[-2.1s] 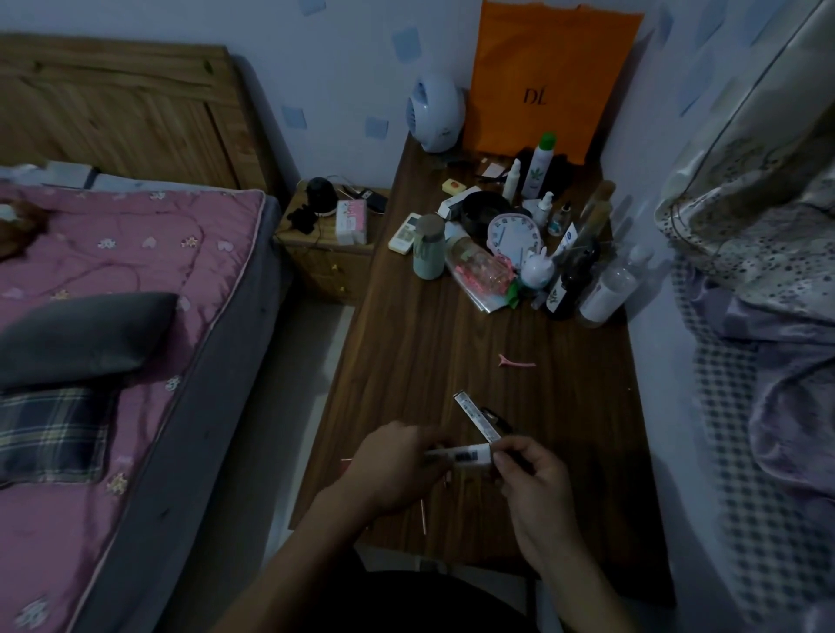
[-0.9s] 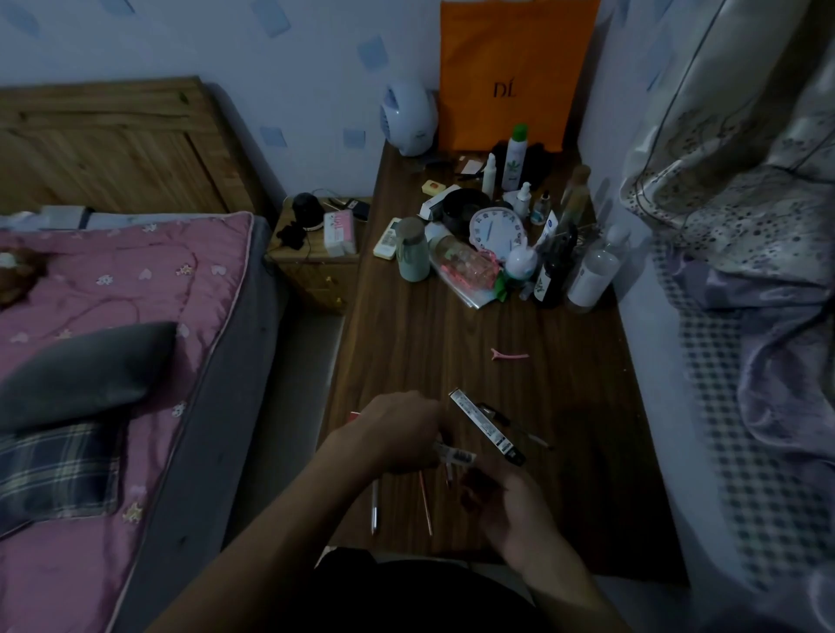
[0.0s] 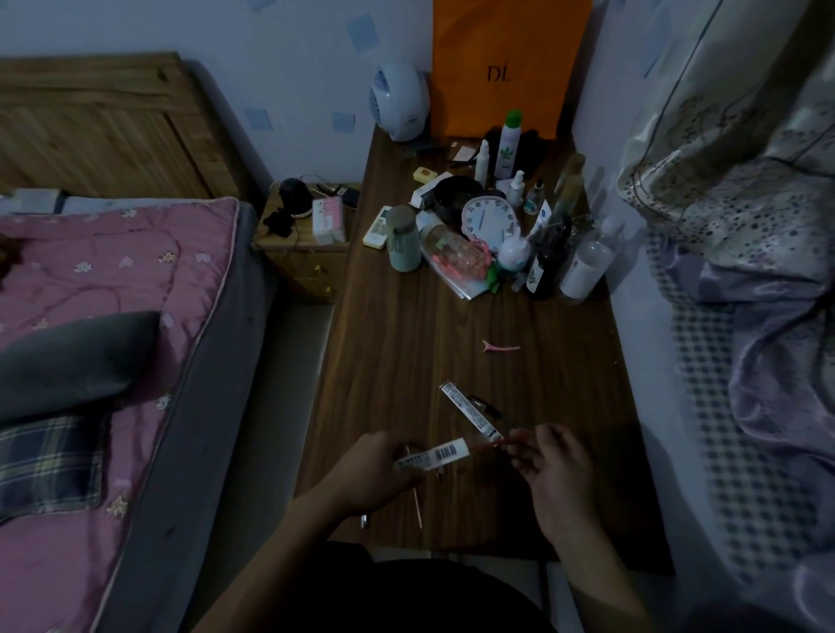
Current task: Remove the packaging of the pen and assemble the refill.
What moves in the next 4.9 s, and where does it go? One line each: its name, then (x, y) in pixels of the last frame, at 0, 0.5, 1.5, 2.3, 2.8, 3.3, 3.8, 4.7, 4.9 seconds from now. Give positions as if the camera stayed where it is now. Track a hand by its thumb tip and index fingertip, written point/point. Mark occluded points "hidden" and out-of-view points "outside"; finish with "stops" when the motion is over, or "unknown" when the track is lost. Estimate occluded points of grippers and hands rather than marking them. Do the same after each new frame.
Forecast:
white and red refill package: (415, 461) (449, 492) (498, 497) (459, 483) stops
new red pen refill: (485, 446) (544, 472) (532, 500) (473, 466) (455, 473) (431, 478) (410, 473) (376, 464) (361, 459)
left hand: (426, 468)/(429, 452) (458, 461)/(463, 482) (491, 489)/(494, 489) (464, 470)/(467, 492) (445, 476)/(446, 502) (425, 468)/(433, 495) (424, 468)/(439, 488) (381, 468)/(393, 475) (366, 463)/(378, 475)
right hand: (540, 428)/(531, 422) (580, 428)/(581, 421) (559, 462)/(556, 455) (478, 456)/(471, 462) (466, 465)/(457, 474) (516, 450)/(504, 442) (538, 498)/(534, 486) (532, 494)/(532, 481) (477, 480)/(474, 472)

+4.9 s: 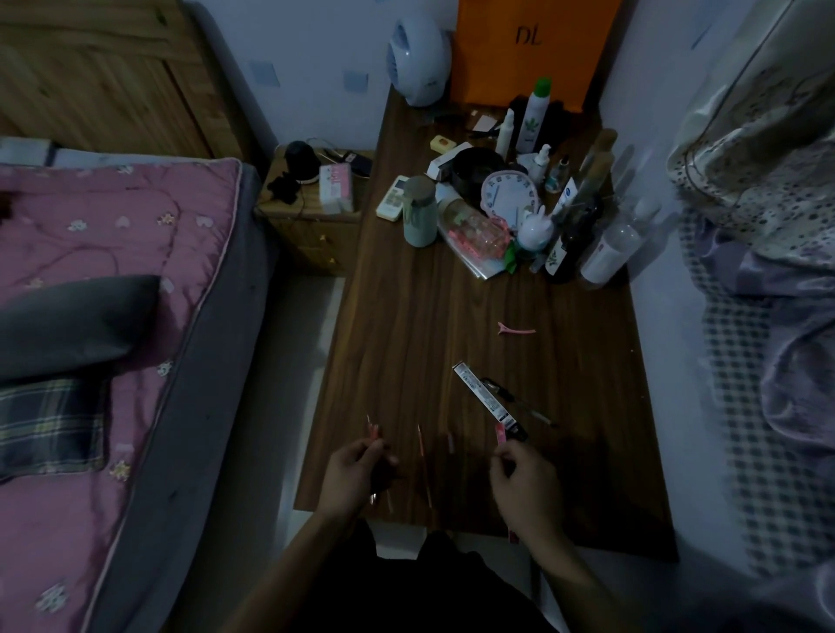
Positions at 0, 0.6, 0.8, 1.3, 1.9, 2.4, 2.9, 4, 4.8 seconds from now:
red pen barrel: (373, 497) (373, 497) (365, 461) (323, 432) (346, 455) (359, 450) (362, 442) (377, 437) (364, 437)
new red pen refill: (374, 437) (310, 422) (302, 409) (306, 373) (328, 384) (337, 373) (340, 366) (351, 362) (356, 344)
left hand: (379, 442)/(392, 454) (317, 421)/(329, 422) (305, 404)/(317, 410) (302, 355)/(319, 354) (324, 363)/(339, 358) (338, 356)/(350, 357) (337, 351)/(352, 347) (349, 342)/(364, 341) (370, 347)/(387, 350)
right hand: (491, 463)/(488, 455) (365, 439)/(380, 441) (369, 432)/(376, 433) (356, 433)/(351, 463) (376, 447)/(369, 457) (384, 442)/(377, 459) (388, 438)/(384, 453) (403, 437)/(406, 468) (396, 428)/(388, 464)

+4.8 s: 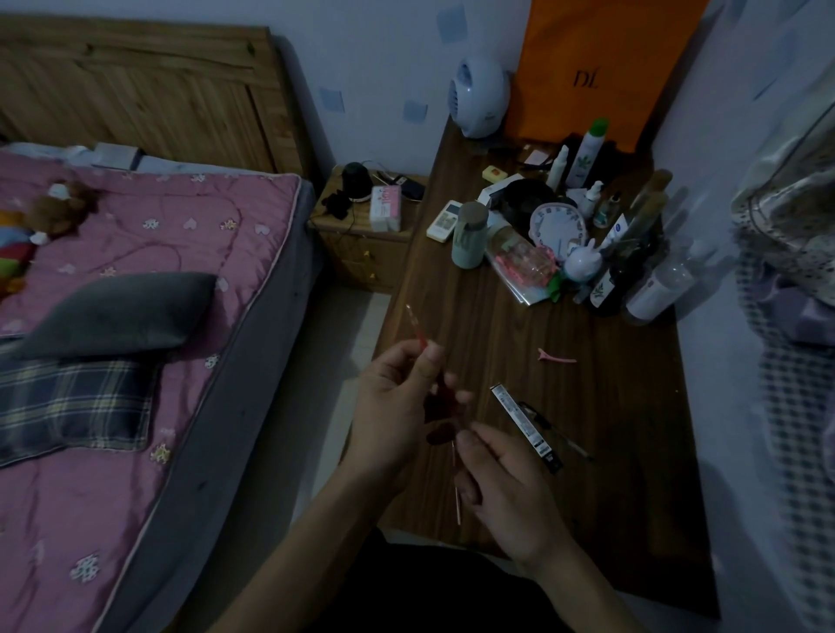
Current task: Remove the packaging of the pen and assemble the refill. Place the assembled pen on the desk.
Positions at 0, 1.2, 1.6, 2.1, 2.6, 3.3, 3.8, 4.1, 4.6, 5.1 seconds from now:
red pen barrel: (457, 420) (496, 440) (477, 458) (440, 462) (441, 461) (454, 447) (459, 452) stops
left hand: (440, 351)/(453, 356) (489, 460)/(490, 456) (477, 460)/(475, 477) (442, 462)/(432, 492) (443, 460)/(435, 489) (451, 448)/(437, 470) (455, 454)/(432, 479) (459, 461)/(445, 481) (456, 462)/(430, 480) (461, 463)/(434, 474)
right hand: (455, 430)/(444, 464) (497, 412)/(490, 411) (486, 447)/(480, 443) (503, 473)/(504, 462) (498, 469)/(500, 475) (503, 428)/(502, 421) (492, 441)/(487, 430) (491, 447)/(486, 438) (493, 452)/(488, 444) (493, 451)/(491, 448)

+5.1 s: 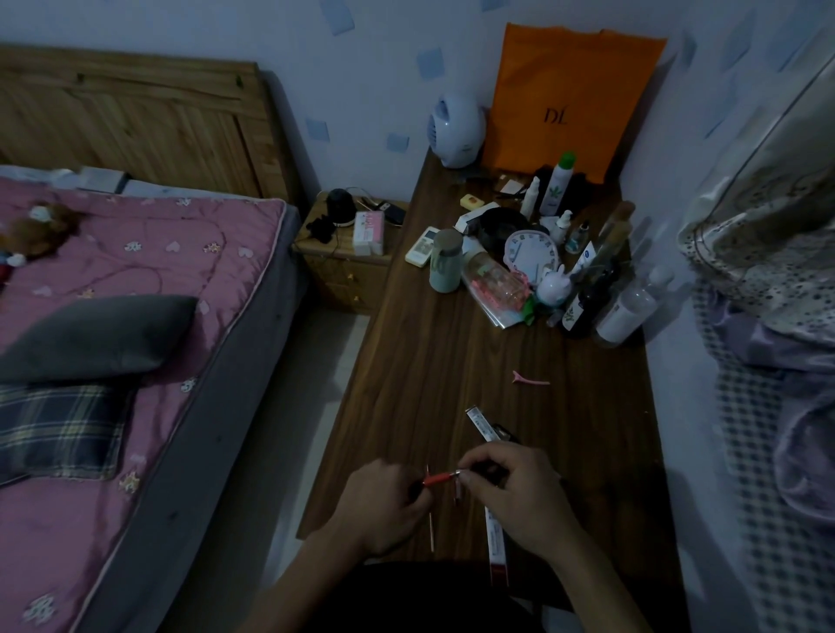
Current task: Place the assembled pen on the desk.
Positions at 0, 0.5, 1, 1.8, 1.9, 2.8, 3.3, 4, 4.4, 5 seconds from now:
red pen barrel: (429, 482) (431, 480) (429, 484) (424, 491) (424, 491) (419, 498) (422, 498) (405, 492) (394, 488) (385, 492)
left hand: (428, 487)/(402, 499) (431, 485)/(407, 496) (427, 488)/(403, 501) (420, 500)/(403, 498) (419, 501)/(399, 499) (414, 504)/(396, 507) (420, 507)/(401, 508) (407, 496)/(388, 515) (396, 492)/(375, 519) (391, 493)/(368, 521)
right hand: (458, 475)/(455, 472) (464, 478)/(461, 459) (454, 476)/(453, 465) (452, 489)/(446, 480) (451, 488)/(445, 482) (441, 492)/(437, 488) (442, 491)/(438, 491) (482, 472)/(475, 470) (463, 480)/(460, 488) (445, 480)/(455, 477)

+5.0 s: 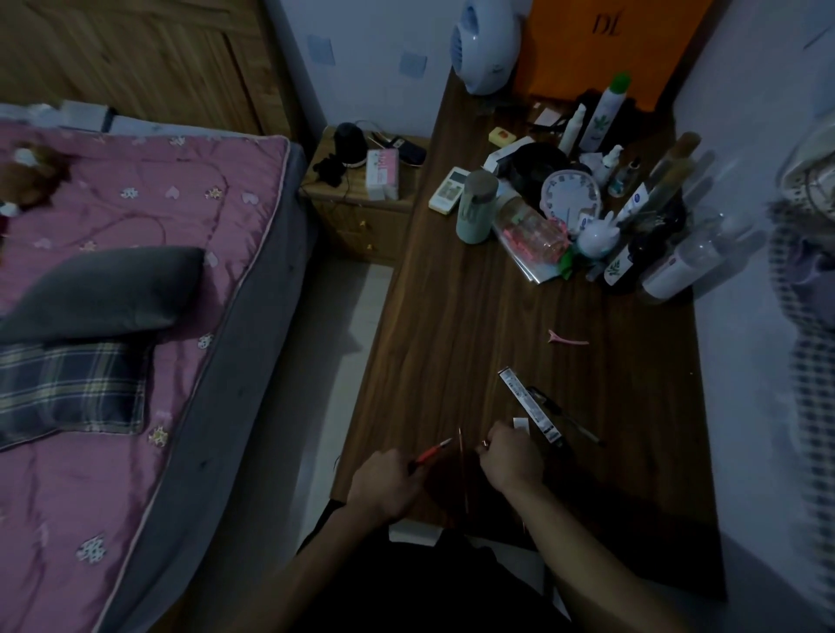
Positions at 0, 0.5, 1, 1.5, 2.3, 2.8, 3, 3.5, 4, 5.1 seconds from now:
red pen barrel: (421, 459) (424, 486) (453, 527) (480, 557) (465, 539) (500, 520) (481, 495) (447, 457) (452, 451) (470, 464)
old thin pen refill: (463, 470) (463, 470) (463, 470) (463, 470) (463, 470) (463, 470) (463, 470) (463, 470) (463, 470) (495, 453)
small pen tip cone: (485, 445) (478, 440) (481, 450) (480, 464) (461, 473) (477, 467) (467, 447) (434, 426) (437, 422) (438, 420)
left hand: (427, 461)/(405, 488) (427, 471)/(407, 495) (446, 476)/(429, 508) (459, 478)/(432, 511) (450, 489)/(430, 528) (468, 481)/(446, 501) (456, 477)/(451, 492) (420, 450)/(410, 474) (427, 455)/(411, 445) (478, 458)/(480, 462)
right hand: (479, 443)/(488, 441) (480, 434)/(479, 423) (487, 443)/(486, 432) (484, 443)/(476, 480) (458, 450)/(463, 487) (480, 445)/(484, 480) (503, 446)/(499, 472) (579, 497)/(575, 501) (578, 515)/(583, 503) (576, 476)/(571, 468)

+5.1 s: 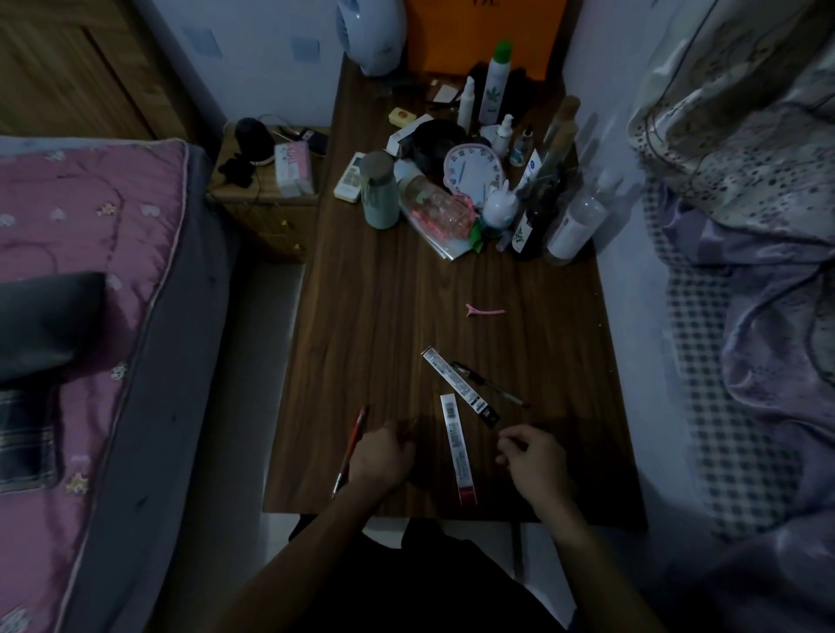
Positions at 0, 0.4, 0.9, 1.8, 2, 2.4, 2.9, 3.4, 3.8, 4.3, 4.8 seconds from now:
white and red refill package: (458, 448) (458, 448) (458, 448) (458, 448) (458, 448) (458, 448) (458, 448) (458, 448) (467, 448) (482, 426) (477, 446)
old thin pen refill: (415, 437) (424, 424) (432, 422) (419, 436) (419, 439) (428, 445) (444, 456) (535, 452) (534, 456) (533, 462) hidden
left hand: (406, 442)/(409, 446) (424, 423)/(418, 447) (431, 423)/(423, 454) (419, 433)/(415, 468) (420, 438)/(415, 470) (424, 450)/(421, 476) (432, 455)/(431, 481) (453, 449)/(448, 464) (468, 435)/(446, 423) (461, 431)/(467, 443) (464, 423)/(467, 464)
right hand: (501, 441)/(495, 434) (478, 403)/(474, 399) (456, 405)/(450, 402) (439, 419)/(433, 420) (436, 425)/(431, 423) (455, 420)/(448, 420) (451, 432)/(440, 430) (555, 399)/(538, 393) (545, 409)/(527, 403) (532, 414)/(512, 416) (475, 437)/(475, 409)

